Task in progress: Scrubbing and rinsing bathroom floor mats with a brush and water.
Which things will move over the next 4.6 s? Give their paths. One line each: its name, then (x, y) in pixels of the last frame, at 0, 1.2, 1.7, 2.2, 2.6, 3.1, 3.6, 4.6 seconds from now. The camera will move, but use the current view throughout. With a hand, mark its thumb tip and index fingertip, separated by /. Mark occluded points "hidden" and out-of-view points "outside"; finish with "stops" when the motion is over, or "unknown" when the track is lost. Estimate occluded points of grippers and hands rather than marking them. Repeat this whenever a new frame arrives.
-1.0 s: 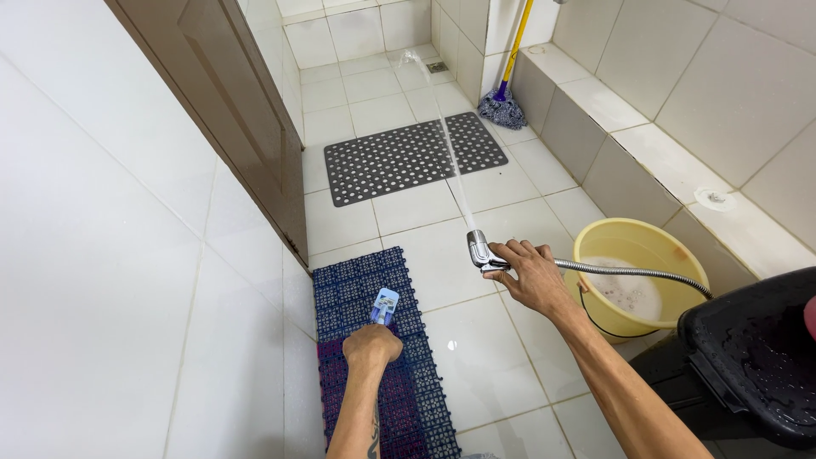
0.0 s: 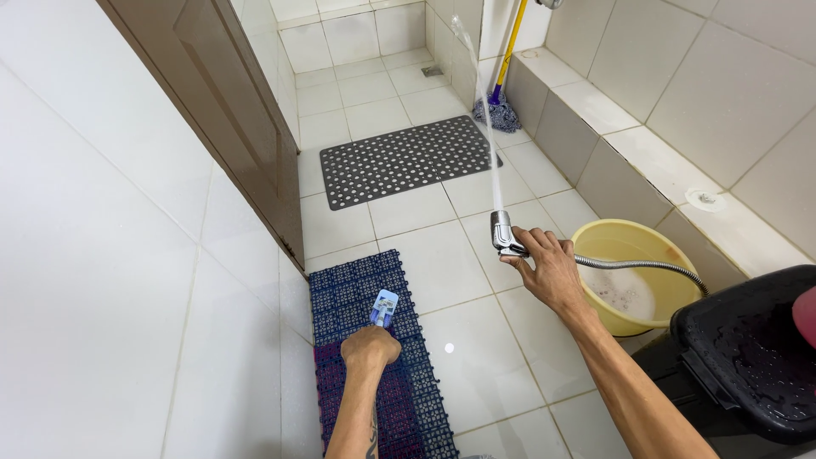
chrome handheld sprayer with hose: (506, 238) (491, 258) (485, 243) (484, 248) (484, 248) (490, 245) (495, 244) (497, 234)
right hand: (503, 261)/(513, 232) (499, 281)/(493, 253) (494, 266)/(489, 237) (497, 271)/(487, 242) (494, 272)/(487, 243) (497, 268)/(494, 239) (500, 266)/(501, 240) (503, 258)/(501, 230)

